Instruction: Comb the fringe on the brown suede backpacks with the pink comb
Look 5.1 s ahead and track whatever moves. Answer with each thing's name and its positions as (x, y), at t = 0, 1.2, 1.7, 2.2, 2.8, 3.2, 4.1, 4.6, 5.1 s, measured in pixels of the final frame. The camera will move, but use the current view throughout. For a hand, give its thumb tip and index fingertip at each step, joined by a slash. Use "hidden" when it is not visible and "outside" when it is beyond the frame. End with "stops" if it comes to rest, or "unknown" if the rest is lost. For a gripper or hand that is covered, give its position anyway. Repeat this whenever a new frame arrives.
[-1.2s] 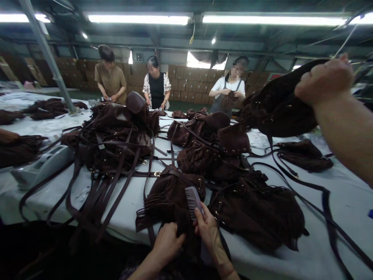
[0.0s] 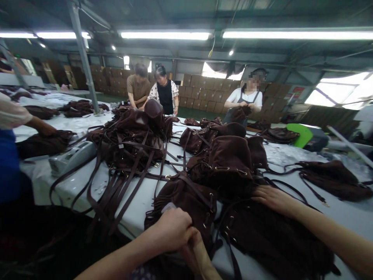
pink comb: hidden (208, 227) (159, 255) (194, 224) (192, 229) (192, 242) (198, 225) (242, 190) (230, 193)
brown suede fringed backpack: (185, 208) (181, 206) (181, 205) (180, 206) (180, 204) (180, 205) (180, 199) (187, 219) (186, 216)
left hand: (195, 222)/(189, 229) (169, 188)/(172, 188) (186, 226)/(191, 247) (185, 236)/(181, 252) (187, 240)/(192, 221) (196, 211)/(194, 227) (168, 186)/(168, 185) (173, 181)/(170, 186) (184, 184)/(179, 189)

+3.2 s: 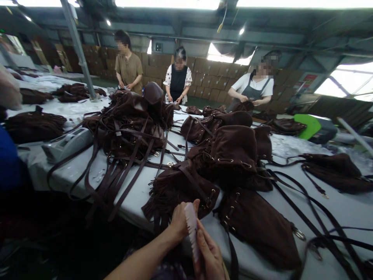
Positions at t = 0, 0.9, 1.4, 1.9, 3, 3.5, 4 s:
pink comb: (193, 233) (199, 215) (250, 183) (234, 186) (195, 212) (178, 203) (183, 192)
brown suede fringed backpack: (181, 194) (181, 190) (187, 210) (186, 205) (181, 197) (186, 197) (188, 200)
left hand: (196, 201)/(195, 217) (169, 176)/(169, 175) (174, 171)/(171, 176) (185, 174)/(180, 178) (164, 210)/(163, 222) (174, 208)/(170, 224) (162, 186)/(162, 180)
right hand: (198, 231)/(190, 216) (190, 222)/(198, 218) (231, 189)/(245, 191) (226, 189)/(227, 191) (196, 210)/(192, 212) (177, 218)/(186, 189) (181, 205)/(178, 184)

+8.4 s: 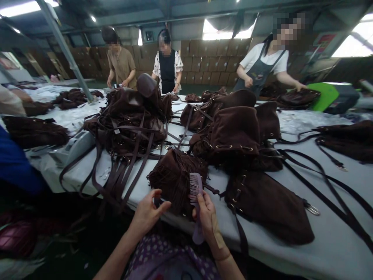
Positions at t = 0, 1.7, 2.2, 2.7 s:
pink comb: (197, 201) (178, 193) (172, 214) (225, 234)
brown suede fringed backpack: (178, 180) (178, 193) (179, 191) (179, 189)
left hand: (168, 202)/(161, 193) (165, 186)/(160, 175) unknown
right hand: (199, 193)/(196, 191) (182, 195)/(174, 194) (186, 223)/(177, 204) (219, 224)/(211, 224)

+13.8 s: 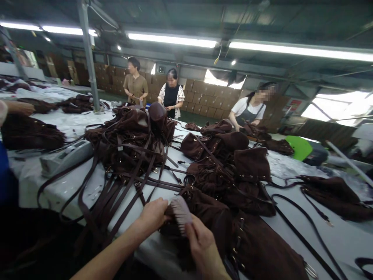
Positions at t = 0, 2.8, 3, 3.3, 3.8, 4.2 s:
pink comb: (182, 215) hidden outside (202, 237) (209, 250) (183, 215)
brown suede fringed backpack: hidden hidden (197, 216) (183, 216) (186, 207) (184, 212)

